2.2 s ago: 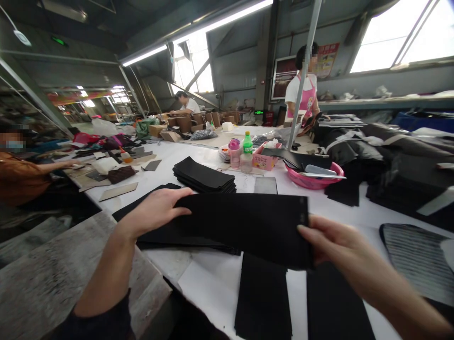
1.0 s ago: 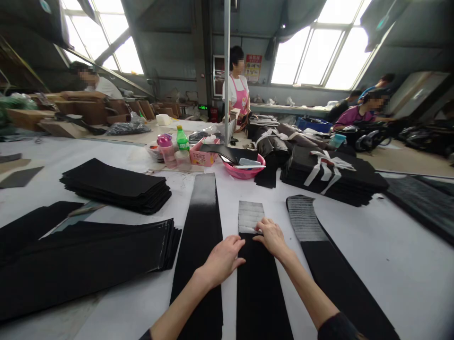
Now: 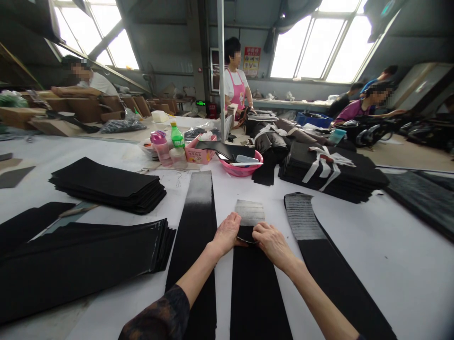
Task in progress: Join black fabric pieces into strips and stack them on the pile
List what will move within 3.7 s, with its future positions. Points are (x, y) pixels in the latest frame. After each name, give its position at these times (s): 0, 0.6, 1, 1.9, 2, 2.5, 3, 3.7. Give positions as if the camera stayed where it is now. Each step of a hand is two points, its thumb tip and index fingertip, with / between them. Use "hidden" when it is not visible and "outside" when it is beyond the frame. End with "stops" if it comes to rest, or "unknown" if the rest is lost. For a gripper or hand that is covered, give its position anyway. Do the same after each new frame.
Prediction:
curved black fabric piece: (339, 286) (339, 286) (339, 286) (339, 286) (339, 286) (369, 317) outside hidden
left hand: (246, 245)/(244, 224) (248, 253)/(244, 225) (249, 246)/(244, 241) (243, 272)/(251, 260) (244, 273)/(252, 261) (243, 281)/(251, 263) (308, 264)/(318, 246) (330, 291)/(334, 268)
right hand: (259, 238)/(257, 242) (267, 252)/(269, 251) (266, 253)/(265, 239) (312, 247)/(307, 241) (313, 245)/(308, 239) (314, 247)/(313, 245) (316, 251)/(313, 246) (404, 288)/(396, 273)

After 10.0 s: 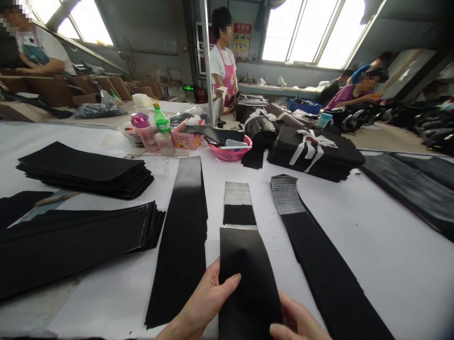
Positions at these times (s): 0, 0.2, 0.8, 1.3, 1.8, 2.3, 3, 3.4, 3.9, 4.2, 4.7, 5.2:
curved black fabric piece: (248, 288) (252, 285) (250, 275) (246, 269) (246, 266) (246, 266) (245, 266) (245, 266) (245, 265) (245, 265) (245, 266) (245, 270)
left hand: (244, 273)/(248, 257) (253, 284)/(256, 262) (236, 241)/(230, 251) (230, 230)/(226, 240) (229, 230)/(225, 241) (229, 230)/(225, 241) (228, 230)/(225, 239) (228, 230)/(225, 240) (229, 229)/(225, 240) (228, 230)/(225, 240) (228, 230)/(224, 240) (225, 231)/(221, 236)
right hand: (273, 312)/(255, 282) (272, 257)/(258, 253) (257, 238)/(262, 249) (256, 232)/(262, 244) (256, 230)/(261, 241) stops

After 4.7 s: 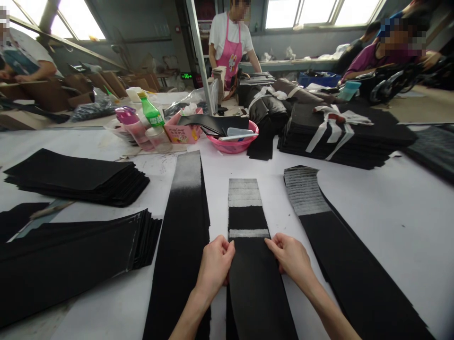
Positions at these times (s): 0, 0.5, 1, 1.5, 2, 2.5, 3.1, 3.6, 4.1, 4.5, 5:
curved black fabric piece: (257, 290) (257, 295) (259, 302) (257, 306) (258, 310) (258, 312) (257, 307) stops
left hand: (234, 241)/(230, 254) (231, 243)/(226, 249) (235, 249)/(244, 239) (232, 241)/(239, 239) (234, 236)/(233, 235) (234, 235)/(238, 233) (240, 240)/(244, 236) (241, 242)/(249, 235) (241, 244)/(252, 235) (243, 244)/(256, 235) (242, 244)/(257, 236)
right hand: (268, 239)/(275, 253) (270, 240)/(277, 250) (276, 235)/(278, 240) (253, 235)/(253, 233) (253, 235)/(252, 233) (252, 234)/(250, 235) (253, 238)/(248, 239) (255, 238)/(249, 238) (262, 239)/(256, 239) (266, 239)/(260, 239) (281, 240)/(272, 240)

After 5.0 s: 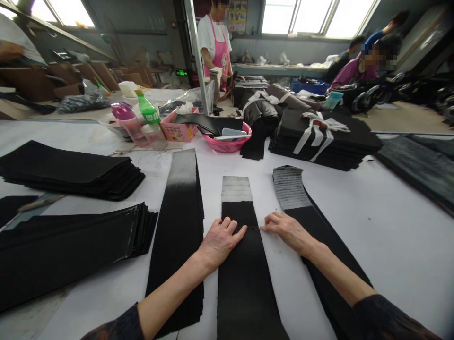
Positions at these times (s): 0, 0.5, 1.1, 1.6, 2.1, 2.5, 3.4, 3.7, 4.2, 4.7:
curved black fabric piece: (247, 283) (246, 284) (246, 284) (246, 283) (246, 281) (247, 283) (248, 288) (249, 293) (246, 307) (243, 312)
left hand: (233, 234)/(247, 226) (228, 229)/(230, 229) (224, 232)/(229, 229) (221, 233)/(231, 225) (219, 236)/(229, 230) (216, 234)/(225, 230) (220, 238)/(221, 229) (230, 239)/(230, 235) (220, 246)/(227, 235) (217, 252)/(225, 239)
right hand: (268, 229)/(260, 229) (242, 232)/(233, 226) (243, 231)/(230, 227) (243, 229)/(230, 227) (243, 231)/(231, 228) (242, 230)/(233, 228) (246, 229)/(249, 229) (242, 233)/(246, 235) (251, 235)/(242, 234) (237, 241)/(233, 238)

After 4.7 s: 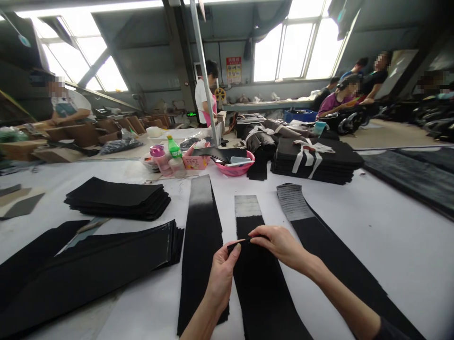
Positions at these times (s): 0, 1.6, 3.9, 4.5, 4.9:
curved black fabric piece: (264, 290) (179, 225) (106, 266) stops
straight black fabric piece: (248, 225) (248, 225) (248, 225) (258, 253) (256, 254)
left hand: (240, 246)/(244, 238) (111, 254)/(119, 241) unknown
right hand: (253, 238)/(250, 238) (216, 206)/(223, 213) (256, 219)/(254, 216) stops

